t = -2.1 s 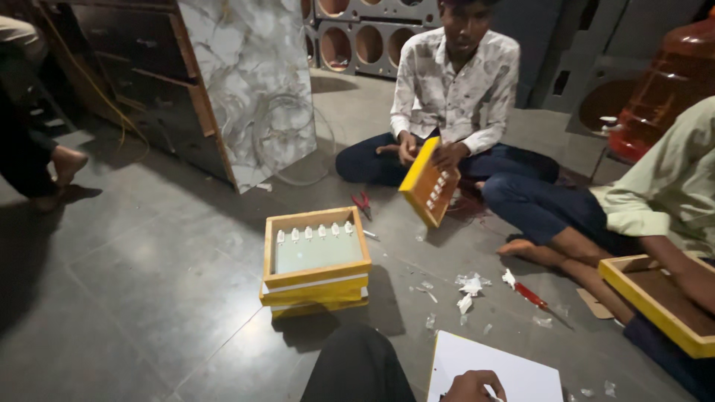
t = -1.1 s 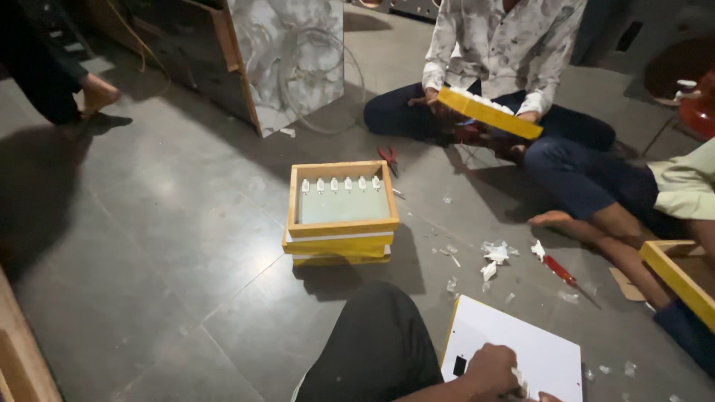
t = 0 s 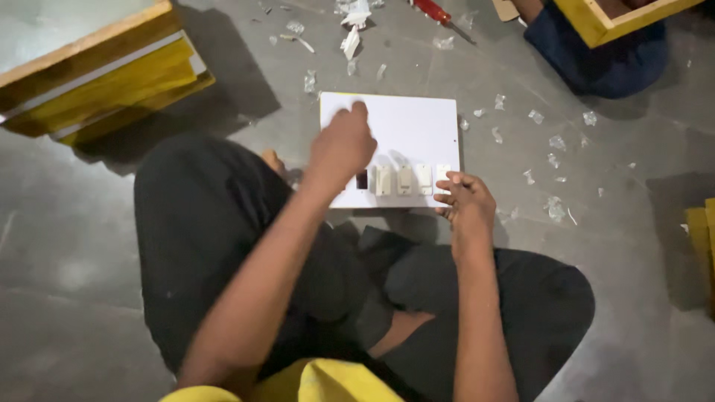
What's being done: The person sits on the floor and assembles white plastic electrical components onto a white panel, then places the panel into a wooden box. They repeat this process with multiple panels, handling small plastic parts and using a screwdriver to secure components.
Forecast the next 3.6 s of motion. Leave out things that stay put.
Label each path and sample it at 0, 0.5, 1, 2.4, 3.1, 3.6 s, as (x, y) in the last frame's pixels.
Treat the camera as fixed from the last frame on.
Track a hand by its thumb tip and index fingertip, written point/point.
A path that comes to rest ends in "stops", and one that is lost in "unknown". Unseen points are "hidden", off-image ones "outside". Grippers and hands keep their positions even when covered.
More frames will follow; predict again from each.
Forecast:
white plastic switch: (351, 42) (377, 0) hidden (362, 182) (362, 176) (362, 172)
left hand: (363, 134)/(359, 118) (370, 48)/(372, 18) (373, 39)/(384, 13) (346, 185)/(349, 151) (352, 186)/(377, 176) (342, 183)/(365, 162)
right hand: (453, 181)/(448, 177) (397, 214)/(393, 180) (397, 192)/(406, 170) (459, 175)/(450, 176) (432, 194)/(431, 183) (483, 188)/(476, 188)

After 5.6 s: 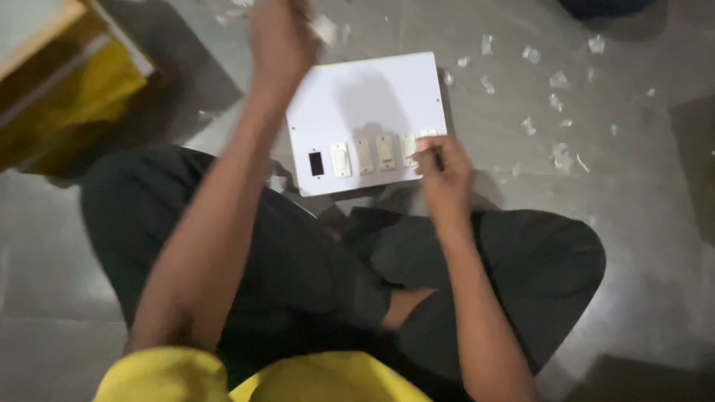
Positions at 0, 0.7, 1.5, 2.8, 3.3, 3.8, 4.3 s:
white switch panel on yellow wooden frame: (366, 123) (366, 123) (366, 123) (352, 125) (408, 85) (391, 84) (375, 102)
white plastic switch: hidden (306, 222) (288, 190) hidden (314, 112) stops
right hand: (420, 143)/(416, 147) (350, 190)/(351, 174) (356, 204)/(357, 189) (430, 139)/(433, 147) (484, 123)/(494, 113) (460, 137)/(462, 127) (396, 102)/(400, 92)

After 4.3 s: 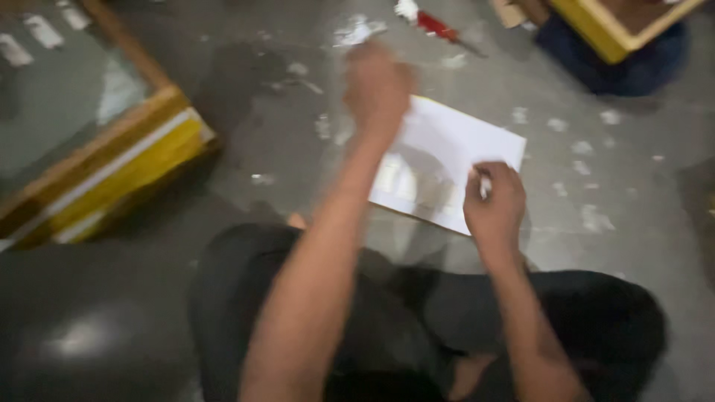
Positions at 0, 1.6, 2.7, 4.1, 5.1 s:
left hand: (395, 65)/(377, 56) (344, 77)/(332, 58) (355, 90)/(358, 84) (448, 217)/(457, 189) (258, 50)/(259, 48)
right hand: (470, 174)/(474, 166) (487, 216)/(496, 212) (515, 178)/(518, 180) (470, 206)/(476, 194) (493, 160)/(505, 167)

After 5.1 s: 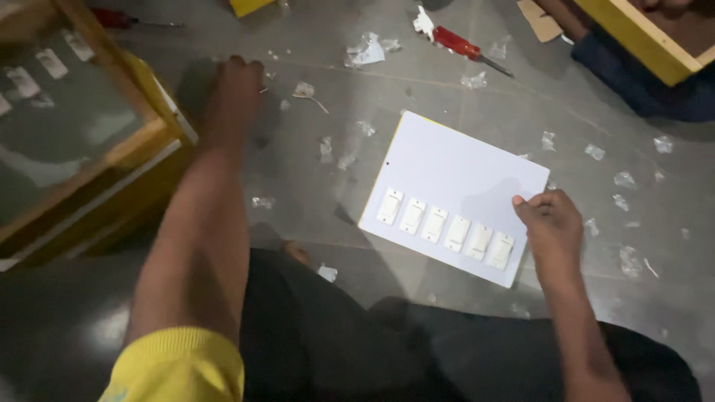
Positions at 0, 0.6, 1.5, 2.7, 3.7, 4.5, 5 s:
left hand: (252, 85)/(253, 82) (268, 93)/(260, 90) (469, 250)/(472, 260) (433, 206)/(436, 198) (446, 258)/(460, 222) (271, 80)/(260, 74) (362, 117)/(366, 110)
right hand: (513, 204)/(526, 212) (499, 218)/(512, 223) (481, 266)/(477, 255) (453, 221)/(445, 206) (470, 232)/(476, 222) (490, 192)/(494, 189) (492, 216)/(496, 211)

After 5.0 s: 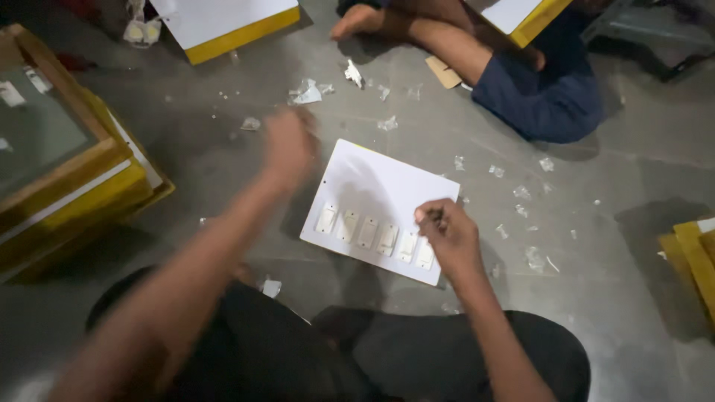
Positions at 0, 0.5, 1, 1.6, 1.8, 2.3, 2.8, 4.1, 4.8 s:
small clear plastic screw packet: hidden hidden hidden hidden hidden hidden hidden (383, 186) (397, 184)
left hand: (305, 137)/(308, 131) (393, 237)/(393, 238) (358, 235)/(351, 222) (359, 240)/(345, 215) (360, 236)/(345, 214) (251, 109)/(243, 106) (195, 82)/(193, 82) (386, 192)/(386, 182) (388, 191)/(392, 166)
right hand: (418, 214)/(421, 209) (407, 256)/(409, 245) (388, 234)/(391, 230) (385, 232)/(378, 226) (384, 230)/(383, 222) (368, 214)/(379, 202) (379, 218)/(388, 202) (414, 187)/(407, 181) (405, 195)/(407, 179)

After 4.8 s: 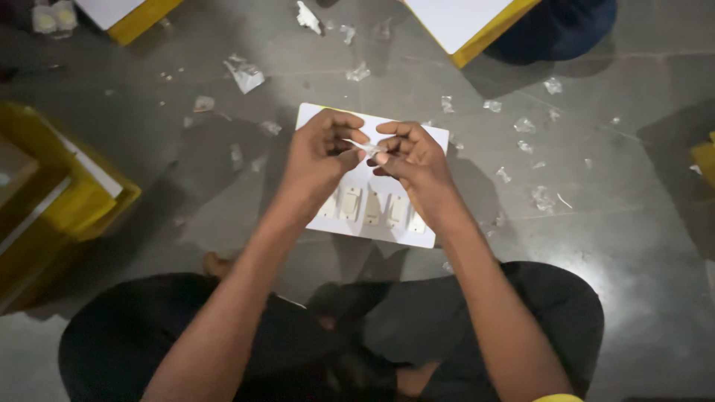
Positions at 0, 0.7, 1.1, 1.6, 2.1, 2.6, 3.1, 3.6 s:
small clear plastic screw packet: (370, 148) (383, 143) (381, 152) (384, 145) (396, 146) (493, 126) (400, 143) (401, 139)
left hand: (361, 158)/(360, 130) (387, 148)/(375, 133) (379, 141)/(373, 130) (381, 151)/(373, 146) (392, 157)/(389, 154) (400, 231)/(424, 216) (393, 143)/(389, 144) (395, 140)/(400, 146)
right hand: (380, 159)/(381, 141) (388, 147)/(388, 143) (390, 147)/(390, 132) (392, 145)/(390, 142) (406, 154)/(403, 147) (478, 132)/(480, 126) (404, 153)/(405, 147) (408, 144)/(408, 148)

